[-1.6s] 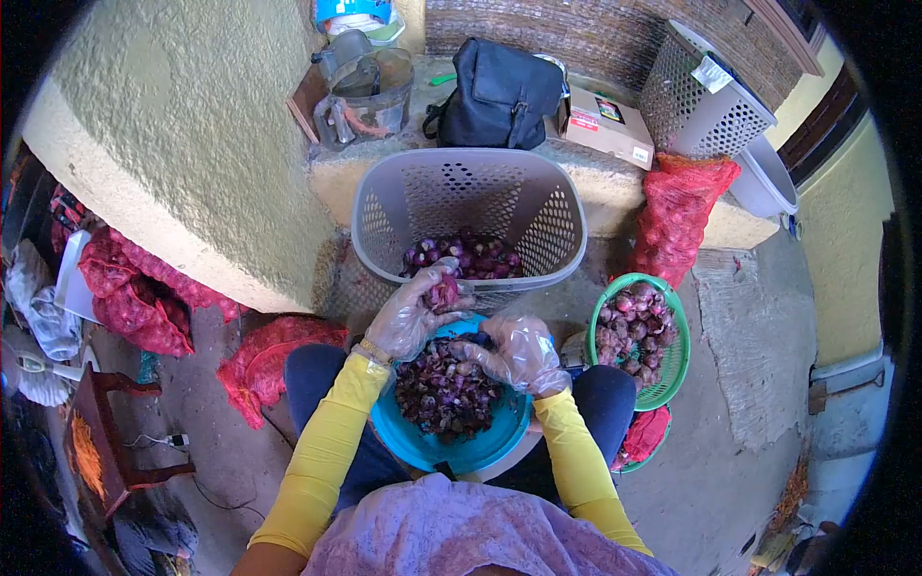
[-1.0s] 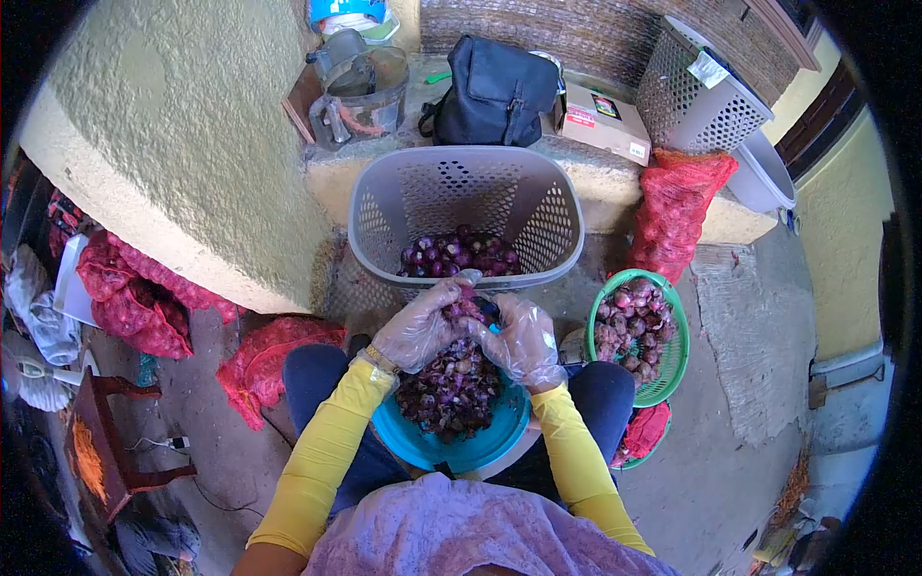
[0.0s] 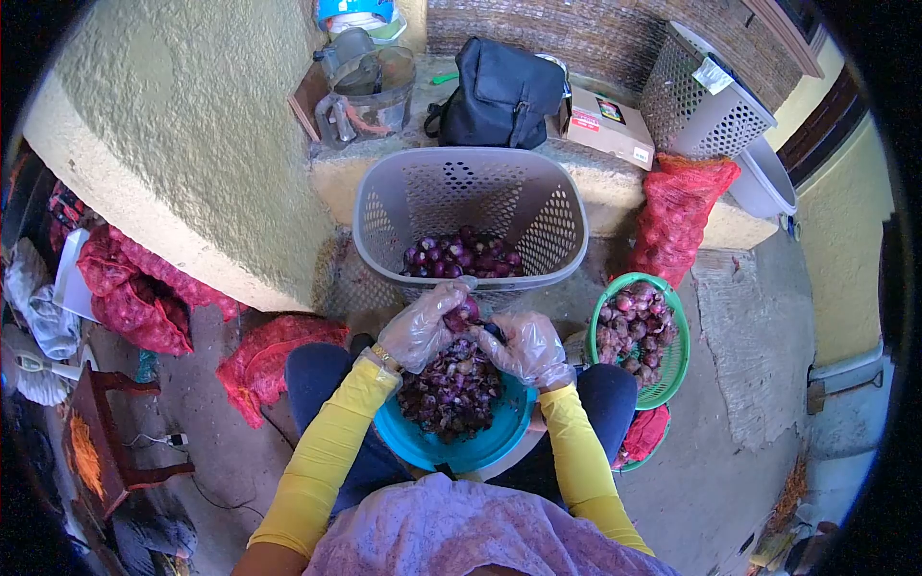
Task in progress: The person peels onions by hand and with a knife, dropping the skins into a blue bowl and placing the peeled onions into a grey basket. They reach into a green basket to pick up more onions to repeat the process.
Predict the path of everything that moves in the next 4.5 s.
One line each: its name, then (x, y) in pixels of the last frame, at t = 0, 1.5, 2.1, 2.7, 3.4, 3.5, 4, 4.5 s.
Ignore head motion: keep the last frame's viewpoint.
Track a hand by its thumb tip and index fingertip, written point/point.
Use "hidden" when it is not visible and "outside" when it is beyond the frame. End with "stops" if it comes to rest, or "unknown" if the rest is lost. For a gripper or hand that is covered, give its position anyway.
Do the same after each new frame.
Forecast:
small purple onion: (461, 314) (473, 312) (478, 307) (470, 303) (466, 298) (467, 301) (445, 283) (449, 285)
blue-handled knife: (491, 330) (499, 312) (501, 305) (507, 308) (517, 300) (517, 301) (516, 295) (517, 291)
left hand: (455, 292)/(473, 285) (466, 298)/(482, 275) (472, 299)/(487, 282) (482, 325)/(483, 288) (473, 314)/(474, 277) (474, 316)/(474, 280) (460, 291)/(460, 261) (464, 291)/(463, 274)
right hand: (474, 334)/(489, 334) (485, 312)/(486, 311) (495, 303)/(485, 312) (484, 311)/(478, 305) (493, 303)/(488, 296) (492, 303)/(488, 292) (498, 308)/(499, 290) (511, 313)/(512, 281)

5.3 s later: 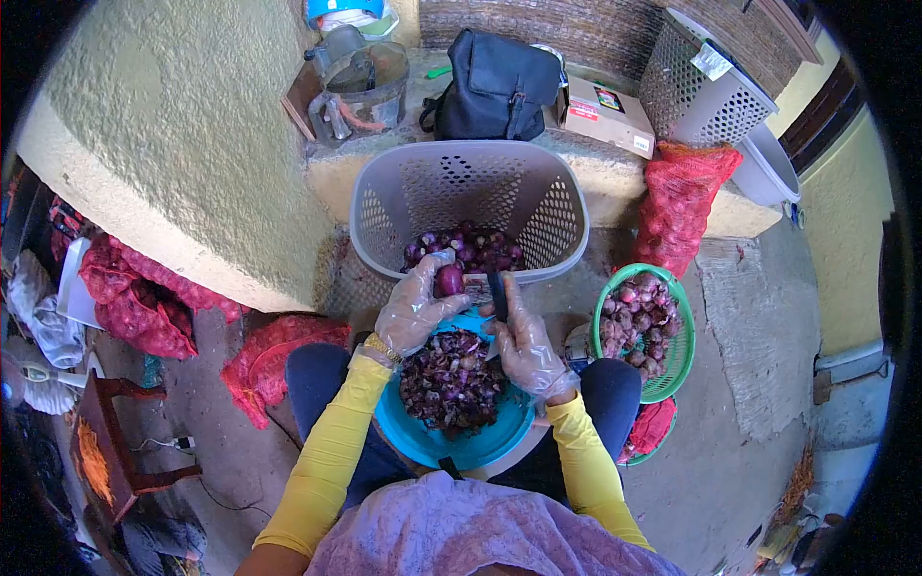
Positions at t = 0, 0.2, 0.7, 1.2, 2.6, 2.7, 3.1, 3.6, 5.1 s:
small purple onion: (449, 281) (449, 276) (451, 269) (452, 271) (445, 274) (438, 267) (454, 269) (427, 270) (449, 273)
blue-handled knife: (497, 292) (491, 291) (481, 289) (480, 291) (472, 311) (480, 325) (505, 291) (487, 299) (531, 281)
left hand: (463, 300)/(448, 257) (460, 295)/(447, 254) (457, 288)/(455, 245) (457, 287)/(452, 253) (454, 291)/(444, 261) (450, 282)/(441, 256) (440, 266)/(445, 247) (411, 249)/(442, 241) (427, 256)/(458, 255)
right hand: (505, 320)/(514, 270) (499, 331)/(502, 281) (487, 323)/(492, 287) (488, 321)/(495, 283) (480, 344)/(485, 310) (484, 344)/(488, 314) (503, 314)/(499, 304) (504, 305)/(490, 334) (504, 296)/(503, 286)

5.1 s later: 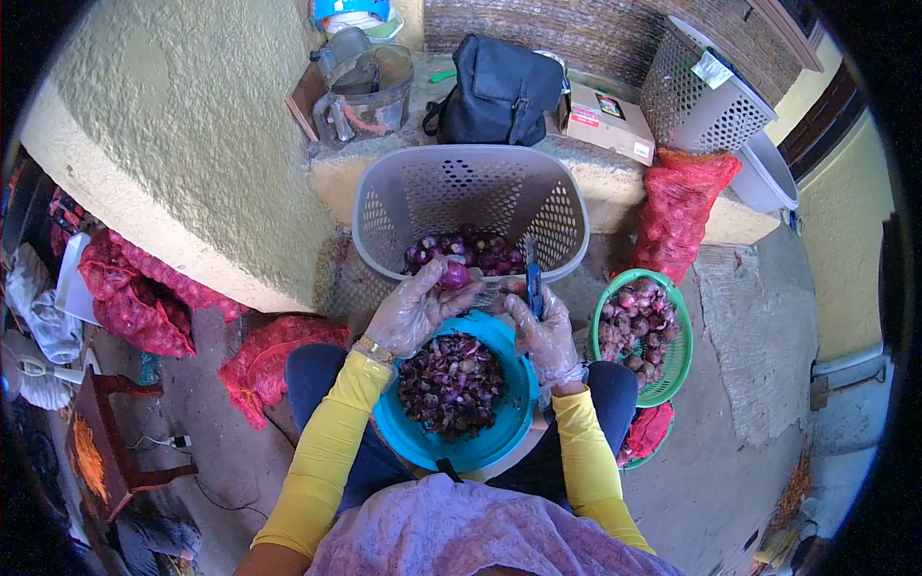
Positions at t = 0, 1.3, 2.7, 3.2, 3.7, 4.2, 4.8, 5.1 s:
blue-handled knife: (533, 284) (515, 281) (636, 283) (645, 278) (652, 274) (658, 270) (512, 278) (526, 273)
onion with dry brownish skin: hidden hidden hidden hidden hidden hidden (486, 281) (466, 273)
left hand: (431, 258)/(461, 257) (437, 259)/(463, 265) (440, 262)/(463, 264) (442, 263)/(462, 262) (441, 265)/(459, 263) (448, 267)/(464, 256) (474, 288)/(489, 263) (465, 277)/(475, 250)
right hand: (507, 298)/(505, 288) (507, 300)/(495, 301) (616, 286)/(614, 272) (656, 305)/(667, 295) (649, 324)/(673, 311) (630, 280)/(635, 267) (473, 303)/(484, 268) (498, 287)/(508, 263)

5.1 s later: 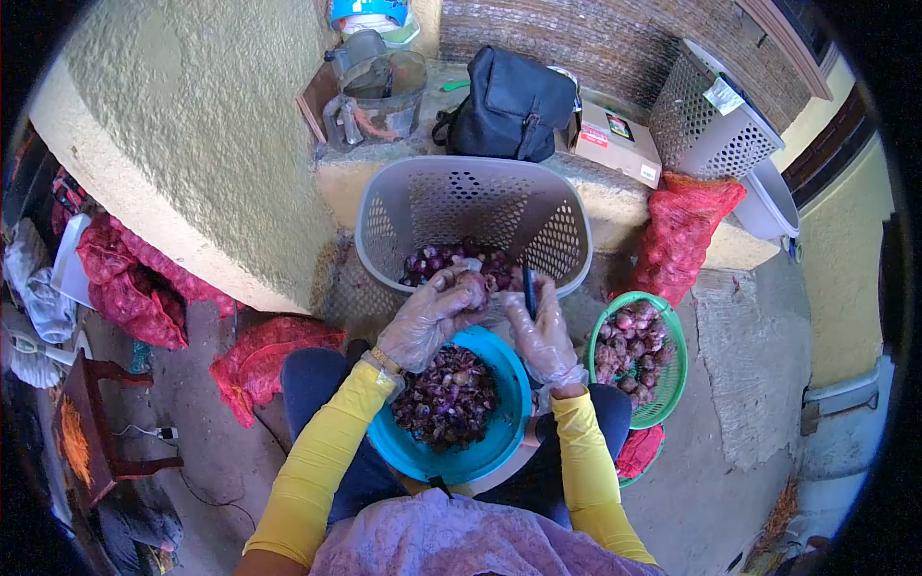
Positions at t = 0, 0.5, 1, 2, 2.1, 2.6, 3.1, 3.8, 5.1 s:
blue-handled knife: (529, 292) (515, 307) (494, 310) (483, 306) (480, 303) (476, 307) (482, 307) (484, 302) (522, 306)
onion with dry brownish skin: (470, 289) (453, 280) (455, 285) (462, 293) (462, 292) (462, 294) (463, 292) (461, 289) (452, 289)
left hand: (468, 293)/(479, 266) (467, 300)/(455, 263) (464, 307)/(458, 266) (460, 313)/(468, 269) (459, 312)/(467, 269) (458, 311)/(467, 273) (469, 309)/(466, 274) (465, 282)/(467, 274) (450, 280)/(459, 263)
right hand: (500, 305)/(512, 281) (504, 330)/(508, 292) (499, 342)/(505, 299) (488, 345)/(495, 298) (486, 345)/(492, 298) (475, 353)/(492, 297) (484, 351)/(497, 303) (492, 352)/(498, 300) (526, 329)/(510, 324)

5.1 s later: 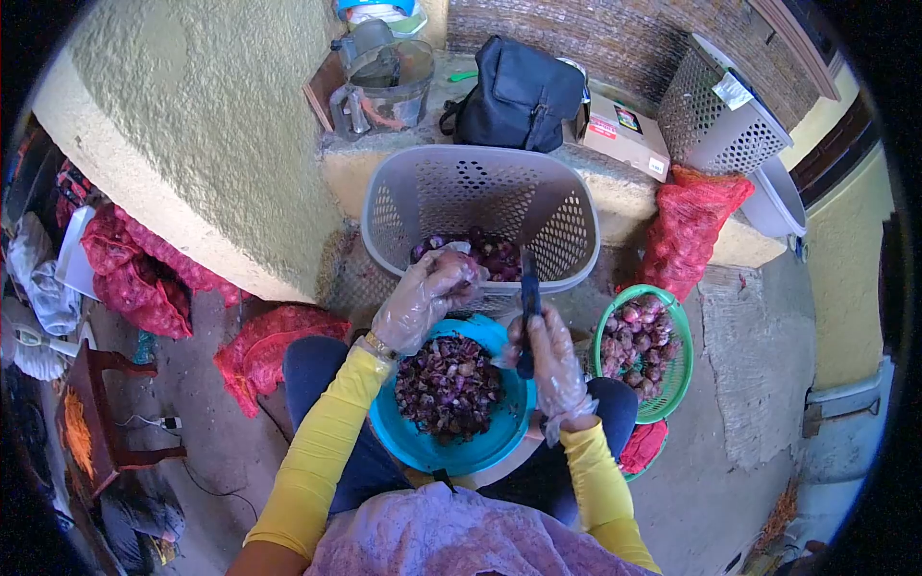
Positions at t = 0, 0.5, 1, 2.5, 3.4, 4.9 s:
blue-handled knife: (529, 295) (514, 251) (517, 247) (499, 273) (492, 285) (488, 276)
onion with dry brownish skin: (458, 276) (447, 272) (452, 251) (471, 276) (470, 287) (459, 268)
left hand: (457, 268)/(465, 251) (432, 247)/(462, 248) (430, 223)/(469, 224) (461, 240)/(499, 257) (471, 259)/(493, 269) (451, 236)/(483, 238)
right hand: (533, 319)/(516, 313) (519, 271)/(504, 272) (521, 272)/(507, 259) (474, 304)/(509, 274) (466, 311)/(507, 288) (462, 290)/(481, 273)

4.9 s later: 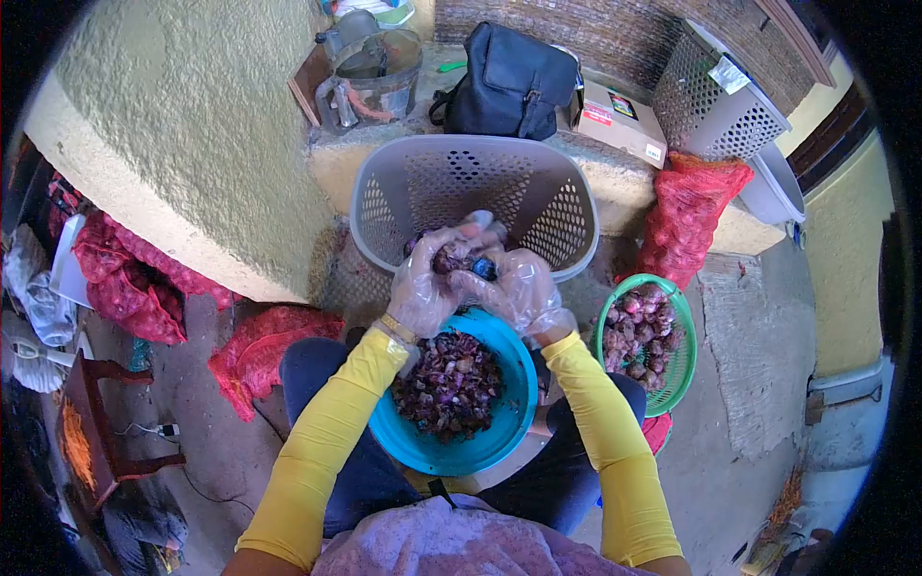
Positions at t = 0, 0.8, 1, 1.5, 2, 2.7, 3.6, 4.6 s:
blue-handled knife: (483, 268) (484, 274) (474, 275) (479, 272) (476, 270) (466, 278) (473, 277) (477, 282)
onion with dry brownish skin: (452, 261) (459, 271) (452, 267) (457, 266) (451, 264) (442, 266) (451, 272) (449, 281)
left hand: (442, 226)/(477, 228) (458, 240)/(488, 247) (439, 238)/(471, 236) (449, 232)/(481, 239) (435, 224)/(473, 231) (422, 232)/(456, 238) (442, 236)/(467, 246) (443, 244)/(476, 251)
right hand: (456, 283)/(476, 265) (457, 292)/(476, 264) (450, 291)/(473, 272) (452, 286)/(472, 259) (451, 282)/(467, 265) (438, 290)/(461, 276) (446, 303)/(480, 271) (451, 306)/(490, 286)

